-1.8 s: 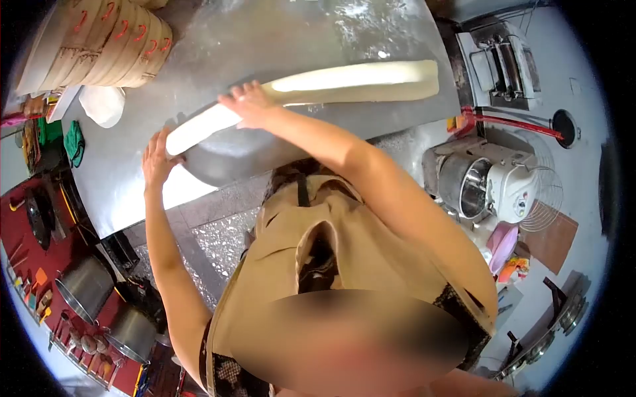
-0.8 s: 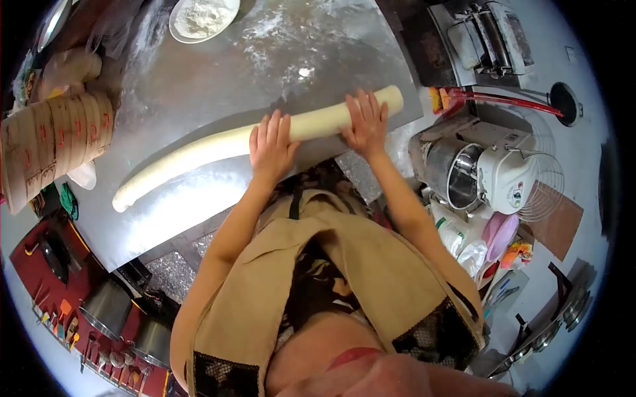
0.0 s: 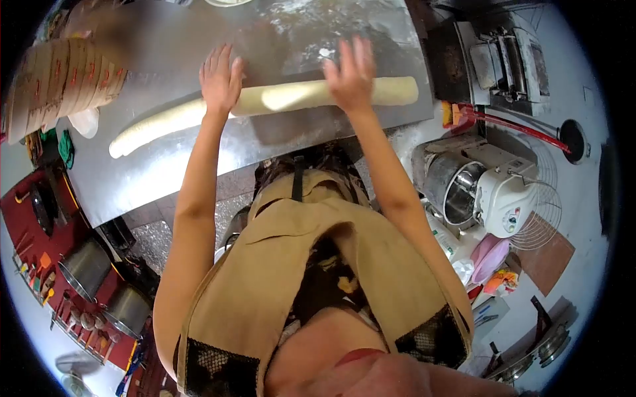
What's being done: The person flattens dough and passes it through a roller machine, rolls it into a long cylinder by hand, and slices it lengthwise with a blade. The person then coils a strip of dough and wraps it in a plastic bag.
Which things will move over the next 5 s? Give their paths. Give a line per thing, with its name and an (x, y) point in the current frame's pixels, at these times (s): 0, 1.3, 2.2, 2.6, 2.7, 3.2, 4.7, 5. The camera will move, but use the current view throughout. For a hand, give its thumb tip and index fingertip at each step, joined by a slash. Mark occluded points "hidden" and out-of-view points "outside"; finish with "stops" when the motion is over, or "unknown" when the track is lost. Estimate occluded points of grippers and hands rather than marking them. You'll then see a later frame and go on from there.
long dough log: (263, 99) (266, 110) (206, 106) (179, 133) (171, 120) (203, 115) (258, 83) (258, 69)
left hand: (250, 71)/(244, 59) (316, 115)/(319, 82) (144, 108)/(132, 100) (142, 161)/(129, 150) (132, 143)/(124, 134) (149, 167)/(132, 146) (308, 68)/(292, 42) (291, 56)/(269, 36)
right hand: (330, 69)/(346, 50) (384, 116)/(378, 90) (192, 113)/(187, 86) (186, 133)/(182, 111) (174, 108)/(174, 84) (179, 128)/(186, 109) (341, 48)/(353, 25) (354, 33)/(365, 16)

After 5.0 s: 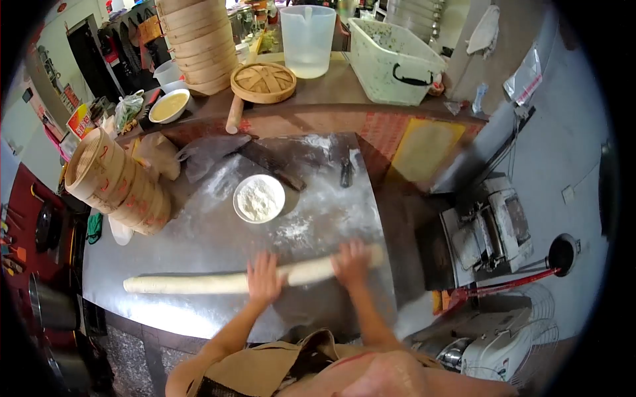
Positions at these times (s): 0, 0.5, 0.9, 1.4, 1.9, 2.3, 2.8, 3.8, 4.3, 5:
long dough log: (258, 280) (254, 282) (254, 267) (254, 275) (207, 283) (193, 287) (187, 295) (197, 286) (221, 282) (253, 288)
left hand: (283, 276)/(271, 257) (275, 278)/(263, 262) (263, 246)/(250, 234) (271, 266)/(257, 249) (183, 260)/(172, 249) (167, 290)/(165, 277) (149, 294)/(145, 281) (143, 297)/(138, 282) (147, 286)/(138, 261) (240, 293)/(231, 276)
right hand: (332, 261)/(344, 245) (346, 260)/(356, 244) (349, 224)/(352, 215) (369, 247)/(379, 247) (204, 261)/(210, 245) (205, 273)/(214, 256) (218, 282)/(224, 267) (217, 283)/(225, 273) (224, 276)/(235, 264) (299, 282)/(303, 267)

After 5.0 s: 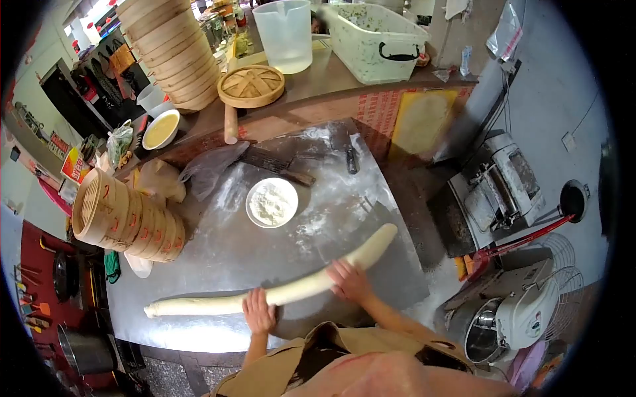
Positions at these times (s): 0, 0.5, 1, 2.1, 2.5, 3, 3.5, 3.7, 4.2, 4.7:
long dough log: (283, 294) (287, 282) (289, 288) (287, 267) (295, 283) (300, 277) (306, 282) (305, 283) (298, 285) (297, 284)
left hand: (271, 301)/(259, 286) (292, 273)/(282, 259) (289, 287)/(276, 272) (260, 265)/(254, 254) (275, 296)/(261, 281) (314, 284)/(305, 267) (316, 298)/(309, 280) stops
right hand: (327, 278)/(328, 262) (355, 257)/(360, 243) (370, 261)/(378, 246) (371, 227)/(376, 219) (361, 283)/(367, 266) (368, 248)/(372, 229) (366, 263)/(367, 250) (364, 257)/(362, 253) (370, 258)/(369, 256) (437, 320)/(441, 317)

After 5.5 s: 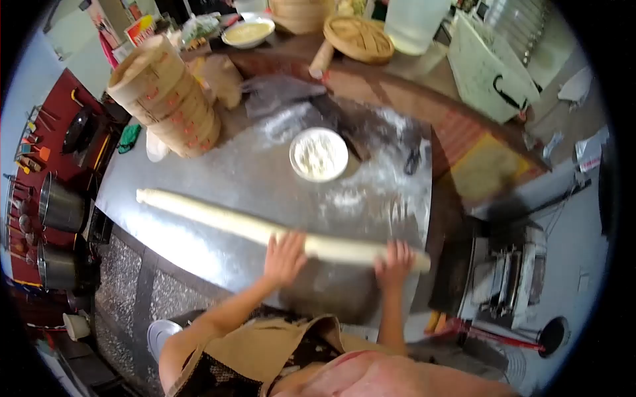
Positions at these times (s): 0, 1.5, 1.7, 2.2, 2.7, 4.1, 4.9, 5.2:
long dough log: (283, 238) (202, 222) (211, 199) (204, 223) (236, 223) (241, 214) (229, 205) (216, 198)
left hand: (306, 255)/(301, 233) (188, 229)/(184, 209) (170, 171)/(167, 159) (149, 223)/(149, 209) (158, 206)/(158, 203) (208, 182)/(208, 173) (207, 174)/(210, 168) (162, 175)/(164, 169)
right hand: (374, 255)/(388, 241) (228, 234)/(241, 220) (236, 180)/(252, 171) (216, 224)/(227, 212) (309, 162)/(313, 155) (358, 232)/(361, 226) (278, 234)/(275, 224) (171, 209)/(167, 203)

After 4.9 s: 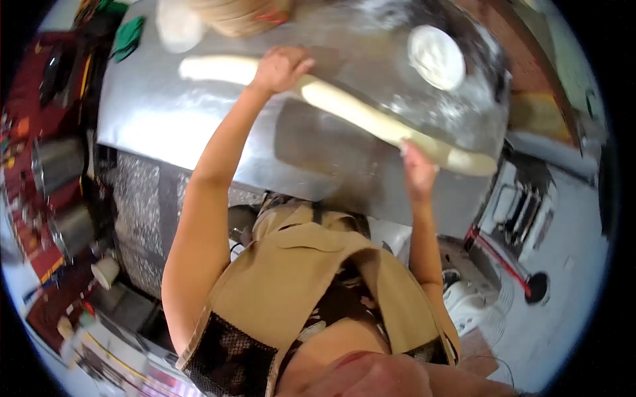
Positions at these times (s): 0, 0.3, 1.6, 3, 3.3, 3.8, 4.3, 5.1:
long dough log: (343, 105) (310, 92) (383, 157) (380, 130) (330, 150) (327, 135) (336, 99) (400, 141)
left hand: (300, 60)/(297, 51) (208, 67)/(207, 58) (332, 173)/(336, 147) (353, 90)/(351, 63) (277, 142)/(273, 115) (219, 125)/(209, 103) (203, 90)/(195, 77) (435, 150)/(435, 124)
right hand: (410, 149)/(407, 136) (236, 114)/(228, 107) (425, 176)/(442, 164) (434, 133)/(451, 118) (377, 176)/(393, 155) (393, 164)/(411, 150) (411, 132)/(424, 126) (458, 127)/(468, 119)

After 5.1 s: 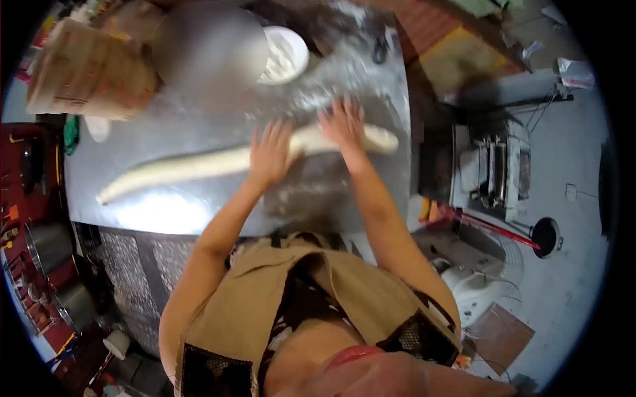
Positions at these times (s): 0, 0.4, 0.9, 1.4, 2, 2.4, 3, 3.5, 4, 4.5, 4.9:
long dough log: (253, 157) (279, 162) (268, 156) (253, 154) (257, 153) (262, 153) (196, 170) (166, 174) (160, 182) (157, 182) (154, 184)
steel cleaver with black handle: (380, 38) (380, 38) (380, 38) (380, 38) (380, 38) (380, 30) (327, 87) (104, 173) (104, 193) stops
dark knife with wooden handle: (296, 22) (296, 22) (296, 22) (283, 20) (303, 20) (307, 5) (307, 5) hidden hidden hidden hidden
left hand: (291, 149)/(281, 125) (317, 163)/(311, 141) (320, 150)/(309, 132) (318, 144)/(309, 130) (317, 146)/(311, 134) (319, 145)/(313, 131) (172, 169)/(161, 162) (107, 185)/(101, 189) (110, 194)/(107, 191) stops
right hand: (322, 114)/(335, 100) (357, 158)/(365, 139) (390, 118)/(392, 111) (307, 43)/(306, 27) (332, 29)/(335, 12) (374, 52)/(381, 51) (327, 119)/(324, 123) (124, 182)/(127, 175) (116, 193)/(117, 184) (111, 190)/(115, 182) (111, 188)/(116, 182)

